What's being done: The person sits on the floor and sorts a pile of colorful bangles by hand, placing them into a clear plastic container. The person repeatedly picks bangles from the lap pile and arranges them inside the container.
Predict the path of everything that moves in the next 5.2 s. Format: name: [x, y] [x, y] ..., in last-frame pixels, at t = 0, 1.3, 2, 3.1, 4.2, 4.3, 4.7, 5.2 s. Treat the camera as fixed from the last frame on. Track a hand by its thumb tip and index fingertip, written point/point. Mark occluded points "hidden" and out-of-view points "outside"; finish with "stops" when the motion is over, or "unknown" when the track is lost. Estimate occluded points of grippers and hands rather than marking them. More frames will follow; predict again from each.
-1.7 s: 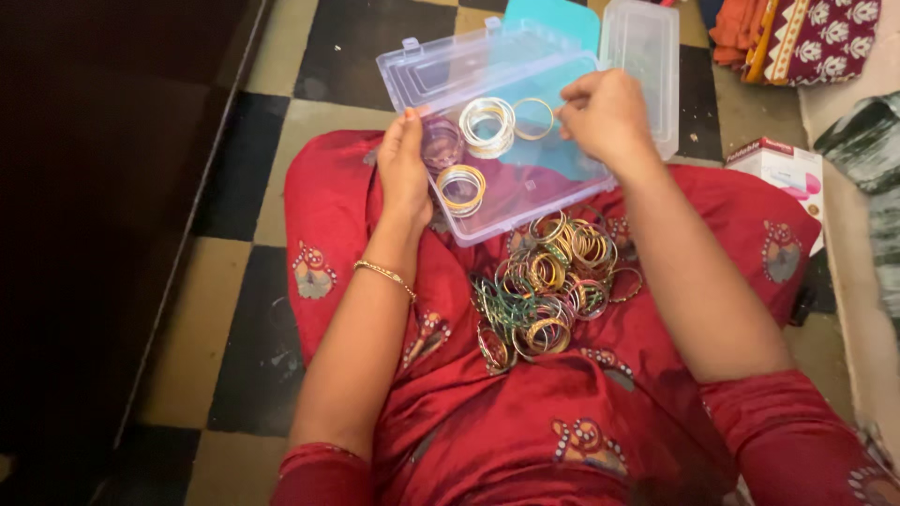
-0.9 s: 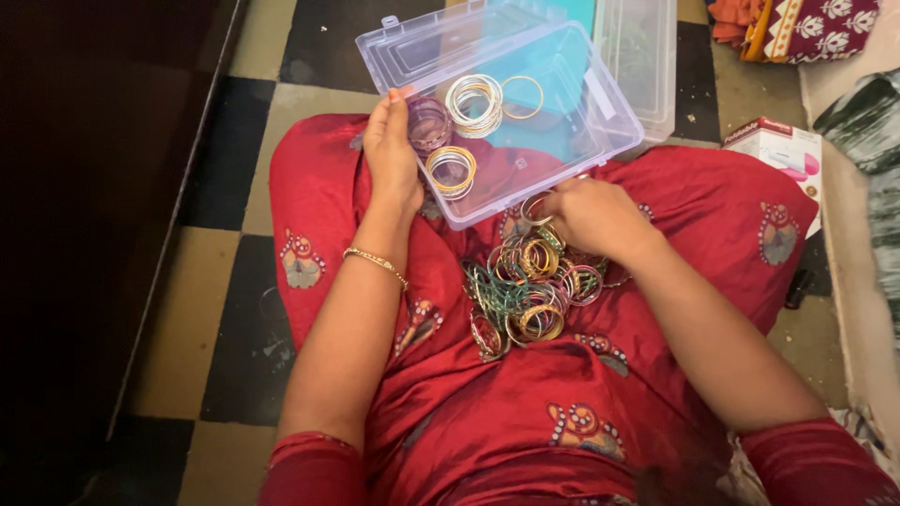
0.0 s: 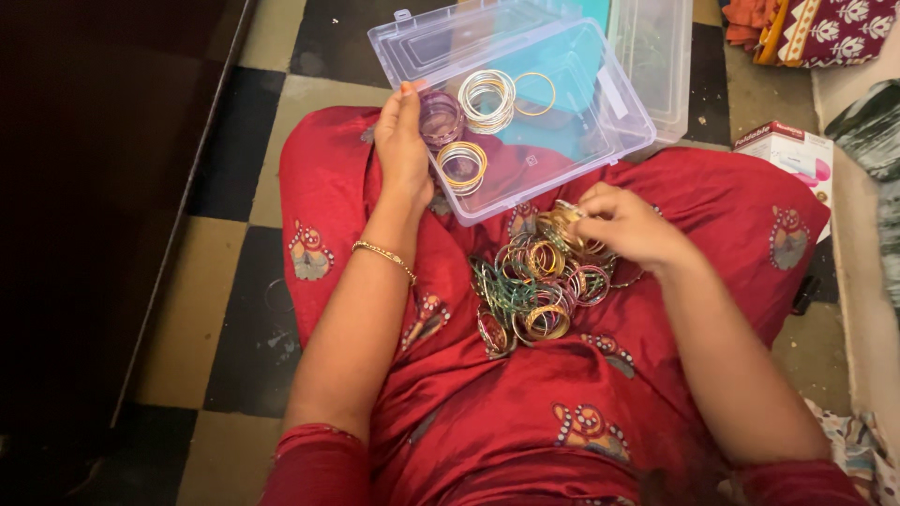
small bunch of gold bangles: [570, 222] [596, 230] [492, 142] [557, 83] [539, 98] stops
dark green bangle: hidden hidden [501, 136] [561, 78] [547, 77] [550, 76] [536, 120] [504, 159]
right hand: [575, 229]/[573, 230] [616, 219]/[623, 202] [505, 161]/[526, 133] [567, 100]/[568, 83] [559, 93]/[560, 89] [562, 92]/[563, 89] [564, 133]/[568, 123] [514, 175]/[513, 165]

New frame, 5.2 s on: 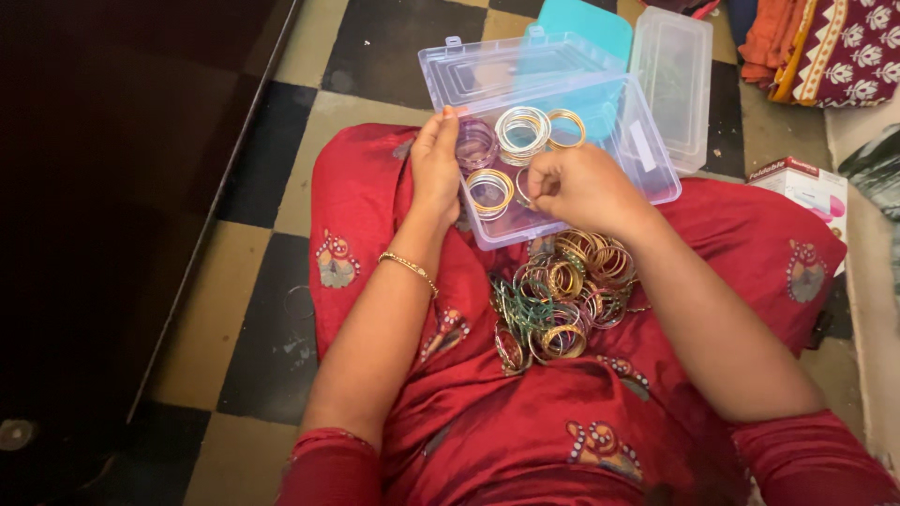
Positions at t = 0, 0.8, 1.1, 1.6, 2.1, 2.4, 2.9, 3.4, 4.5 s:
thin silver bangle: hidden [558, 167] [538, 129] [499, 192] [508, 199] [508, 199] [508, 199] [495, 200] [492, 197]
right hand: [538, 204]/[539, 195] [589, 156]/[597, 141] [564, 117]/[582, 89] [524, 177]/[527, 148] [553, 166]/[559, 155] [666, 213]/[672, 216] [594, 263]/[599, 264] [521, 223]/[522, 212] [511, 213]/[521, 194]

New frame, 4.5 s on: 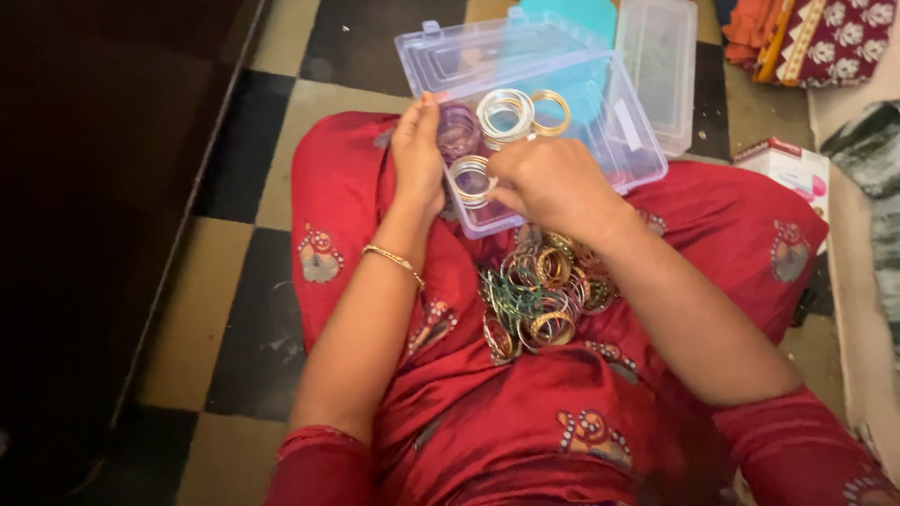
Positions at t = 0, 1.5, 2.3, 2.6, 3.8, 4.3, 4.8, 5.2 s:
clear plastic container with hinged lid: [537, 134] [539, 129] [537, 128] [534, 126] [517, 127] [520, 128] [527, 132] [528, 130]
bunch of thin gold bangles: hidden [597, 243] [603, 248] [609, 236] [541, 100] stops
right hand: [491, 196]/[500, 176] [619, 237]/[615, 220] [629, 242]/[629, 226] [639, 242]/[662, 228] [552, 119]/[550, 108] [556, 109]/[555, 98] [529, 187]/[523, 175] [522, 196]/[519, 175]

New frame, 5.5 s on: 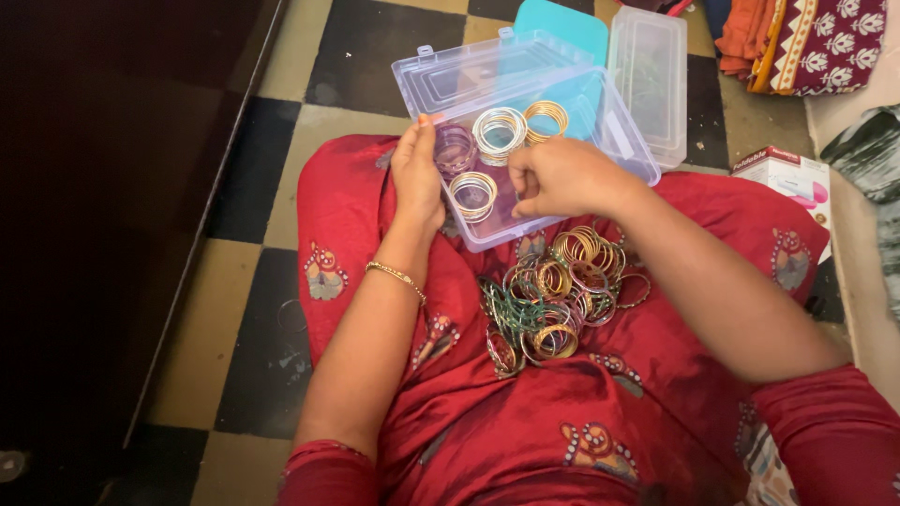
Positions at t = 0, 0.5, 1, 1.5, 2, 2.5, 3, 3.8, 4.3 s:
clear plastic container with hinged lid: [532, 149] [530, 151] [541, 162] [545, 166] [540, 166] [537, 164] [536, 159] [532, 149] [528, 156]
dark green bangle: [522, 197] [600, 155] [775, 272] stops
thick bunch of gold bangles: hidden hidden [556, 284] [556, 284] [556, 284] [557, 282] [639, 221] [575, 239] [606, 283]
right hand: [525, 212]/[530, 190] [616, 180]/[633, 165] [759, 286]/[767, 285] [674, 273]/[684, 266] [578, 262]/[590, 248] [548, 297]/[557, 292] [635, 231]/[632, 233] [580, 241]/[585, 222] [623, 274]/[617, 257]

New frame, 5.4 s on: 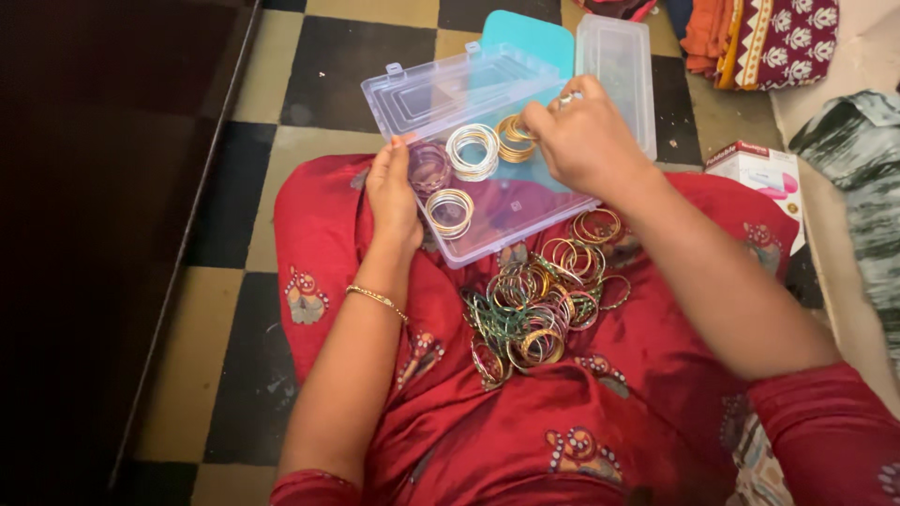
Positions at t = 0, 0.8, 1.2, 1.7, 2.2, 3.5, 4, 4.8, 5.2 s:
clear plastic container with hinged lid: [506, 162] [512, 163] [511, 163] [511, 162] [514, 165] [503, 168] [511, 170] [512, 180] [513, 180]
thick bunch of gold bangles: [517, 134] [521, 136] [520, 137] [515, 133] [520, 138] [500, 163] stops
right hand: [535, 132]/[534, 126] [526, 158]/[520, 135] [535, 142]/[550, 112] [530, 133]/[528, 119] [520, 130]/[543, 122] [577, 146]/[584, 156] [530, 293]/[536, 278] [520, 288]/[512, 271] [519, 298]/[513, 267]

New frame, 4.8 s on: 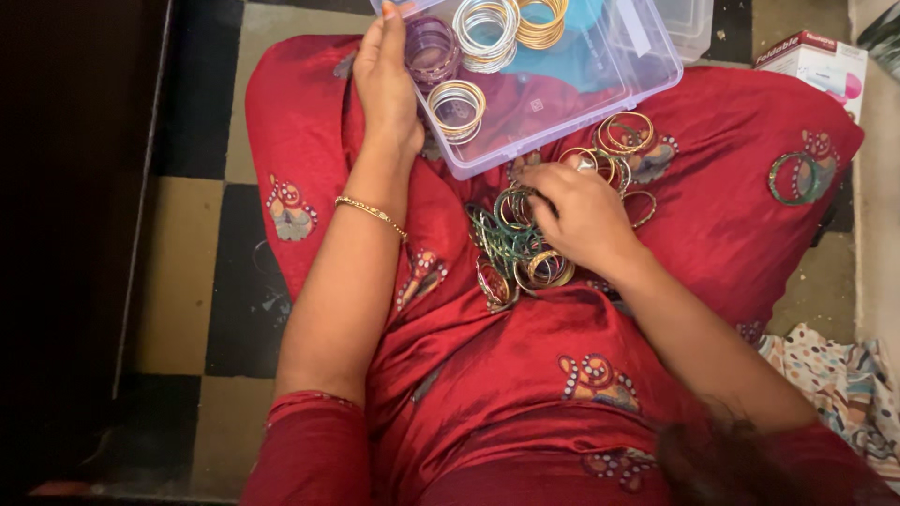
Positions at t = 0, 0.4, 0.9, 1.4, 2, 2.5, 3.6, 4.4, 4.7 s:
clear plastic container with hinged lid: [532, 65] [532, 64] [531, 69] [533, 73] [531, 75] [532, 75] [535, 82] [536, 90] [537, 90]
bunch of pink and silver bangles: hidden hidden [553, 185] [546, 188] [547, 193] [666, 196] [654, 203] [580, 216] [583, 215]
left hand: [388, 8]/[413, 9] [388, 10]/[410, 12] [389, 16]/[409, 9] [392, 17]/[410, 15] [391, 18]/[412, 14] [397, 14]/[422, 14] [424, 28]/[443, 25] [430, 34]/[440, 32] [431, 33]/[440, 38]
right hand: [532, 200]/[524, 180] [528, 211]/[524, 175] [566, 193]/[574, 182] [554, 210]/[551, 176] [565, 197]/[562, 190] [667, 216]/[670, 215] [678, 213]/[678, 195] [596, 242]/[578, 240] [563, 258]/[585, 256]

